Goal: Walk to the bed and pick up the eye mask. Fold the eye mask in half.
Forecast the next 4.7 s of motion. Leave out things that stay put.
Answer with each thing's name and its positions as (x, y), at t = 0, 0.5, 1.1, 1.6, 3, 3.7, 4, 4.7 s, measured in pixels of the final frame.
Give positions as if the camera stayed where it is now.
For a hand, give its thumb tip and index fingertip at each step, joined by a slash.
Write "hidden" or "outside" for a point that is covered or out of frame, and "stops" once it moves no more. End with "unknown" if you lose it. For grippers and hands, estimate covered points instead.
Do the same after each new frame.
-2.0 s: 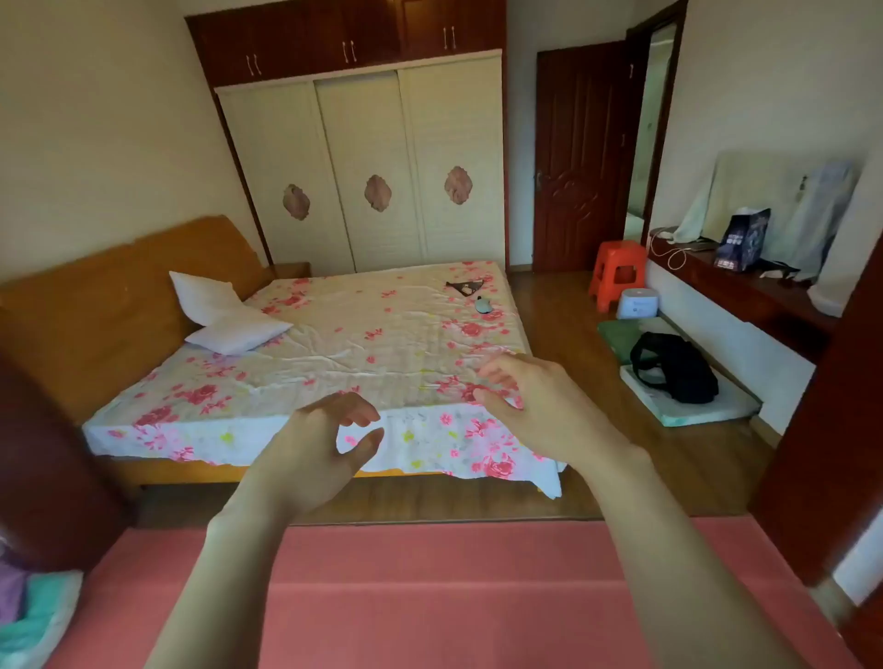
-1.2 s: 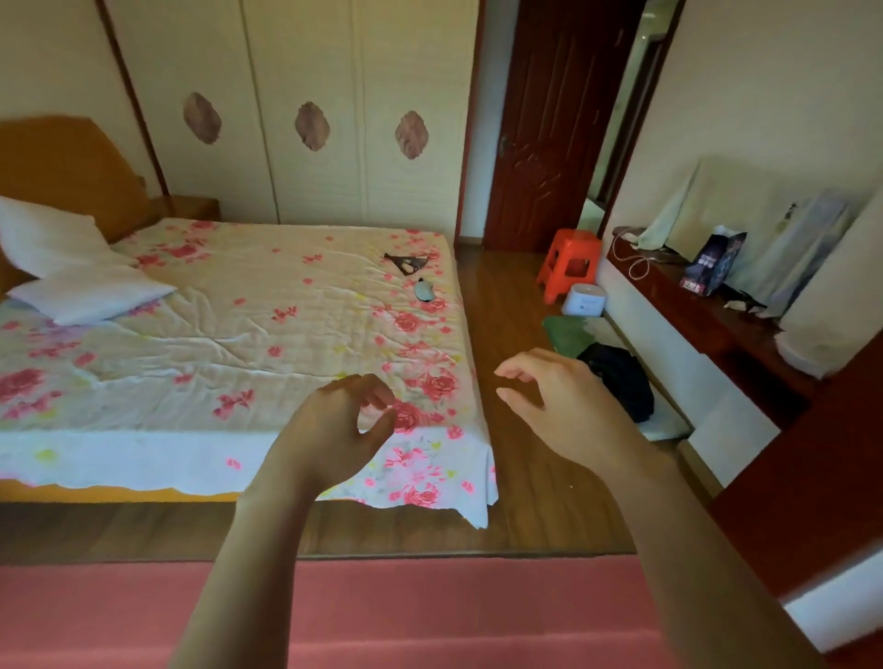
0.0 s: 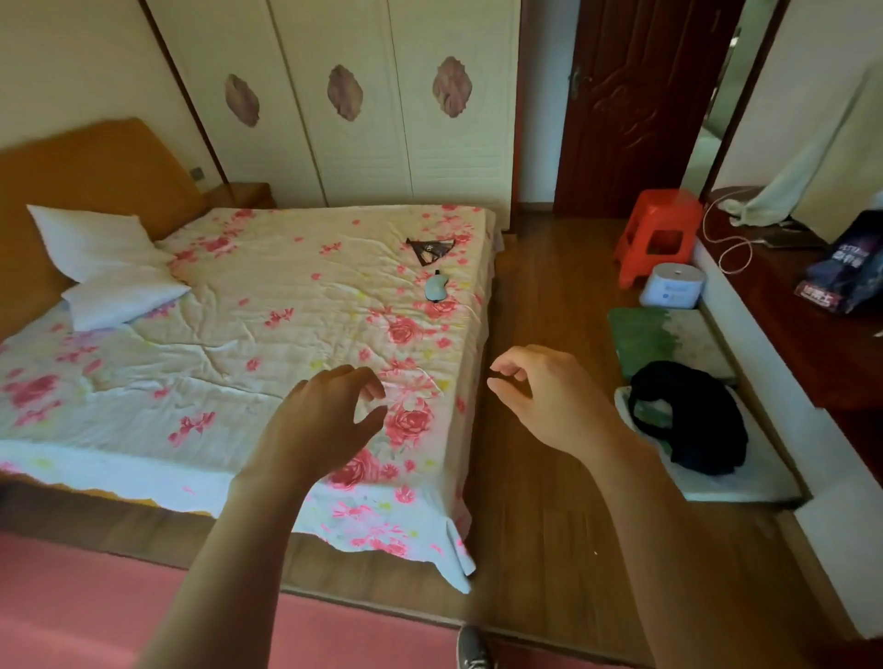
left hand: (385, 408)/(382, 395) (430, 275)/(428, 271) (505, 207)/(501, 208) (493, 193)/(491, 195) (427, 186)/(424, 191) (418, 244)/(415, 249) (434, 279)/(422, 288) (428, 274)/(428, 283)
right hand: (487, 383)/(491, 368) (495, 250)/(497, 251) (556, 194)/(554, 195) (528, 185)/(524, 181) (440, 164)/(439, 168) (413, 217)/(410, 221) (425, 258)/(423, 260) (427, 265)/(427, 269)

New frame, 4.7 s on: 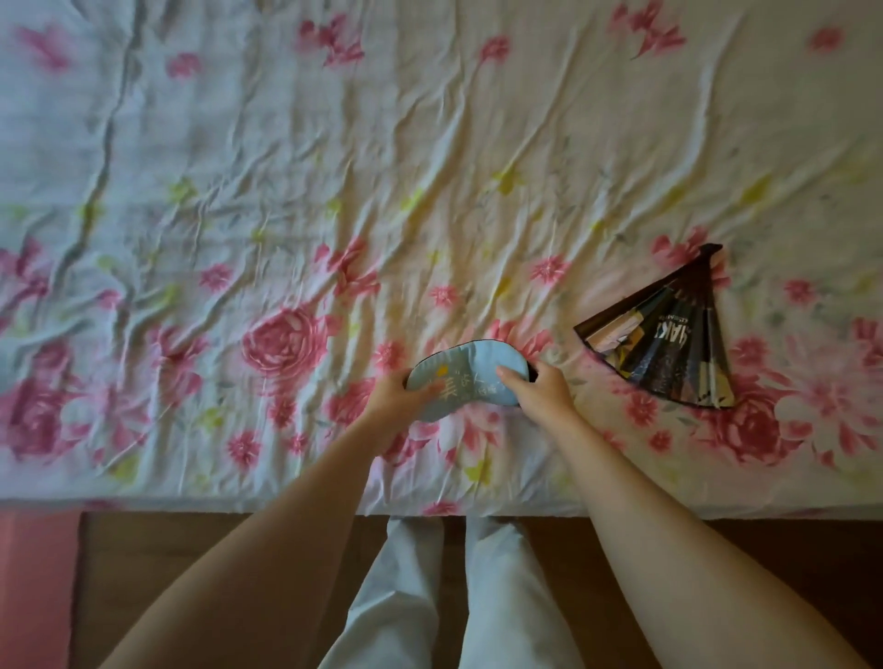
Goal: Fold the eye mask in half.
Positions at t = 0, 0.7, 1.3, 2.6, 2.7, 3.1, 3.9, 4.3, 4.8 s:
light blue eye mask with black back: (468, 374) (319, 240) (282, 146) (323, 150) (327, 145) (233, 156) (87, 161) (209, 185) (238, 213)
left hand: (443, 385)/(433, 386) (99, 213)/(201, 209) outside outside/(93, 44) outside outside unknown
right hand: (497, 370)/(503, 367) (541, 258)/(384, 239) (508, 72)/(439, 144) (318, 70)/(295, 26) (346, 101)/(366, 57) unknown

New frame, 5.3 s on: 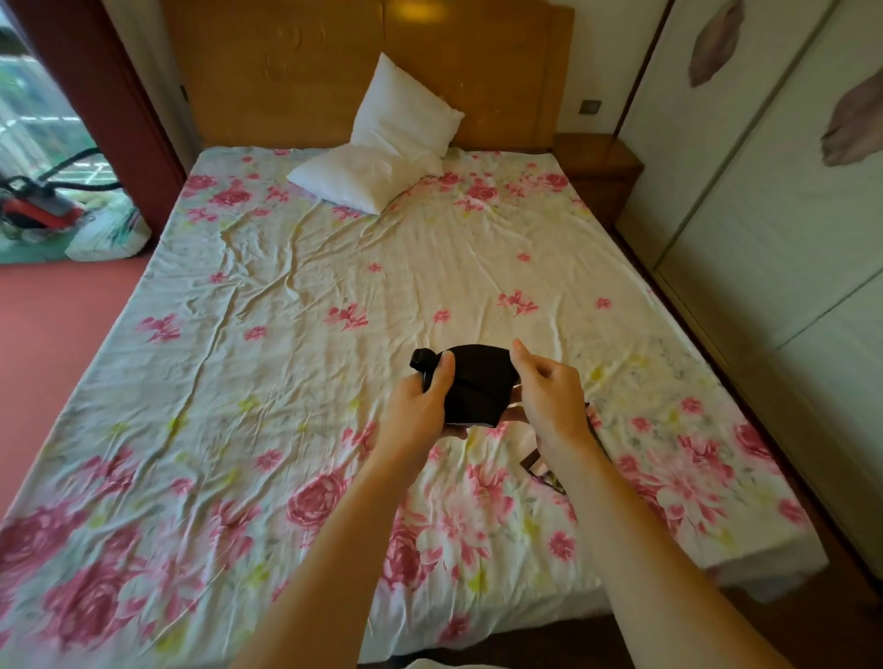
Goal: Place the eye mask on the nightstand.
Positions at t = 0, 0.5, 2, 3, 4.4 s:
light blue eye mask with black back: (475, 383) (728, 458) outside outside (809, 146)
left hand: (449, 351)/(466, 367) (725, 435)/(689, 411) outside outside (812, 129)/(795, 138)
right hand: (512, 343)/(490, 366) (785, 435)/(762, 427) outside outside (814, 132)/(802, 135)

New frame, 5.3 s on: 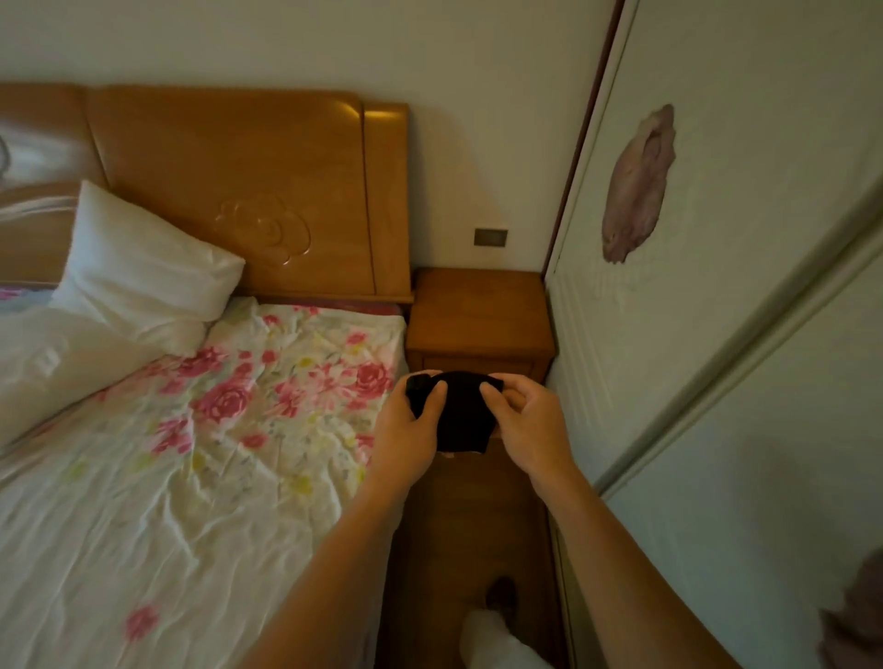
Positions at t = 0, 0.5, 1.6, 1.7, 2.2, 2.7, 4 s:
light blue eye mask with black back: (459, 410) (454, 304) (473, 201) (475, 198) (487, 210) (500, 255) (508, 293)
left hand: (442, 382)/(441, 381) (437, 278)/(435, 282) (462, 186)/(460, 192) (465, 182)/(462, 187) (477, 199)/(472, 203) (493, 248)/(492, 248) (500, 288)/(493, 287)
right hand: (486, 388)/(485, 379) (472, 281)/(469, 279) (485, 185)/(483, 191) (487, 182)/(485, 189) (496, 196)/(496, 202) (503, 252)/(511, 252) (515, 291)/(518, 289)

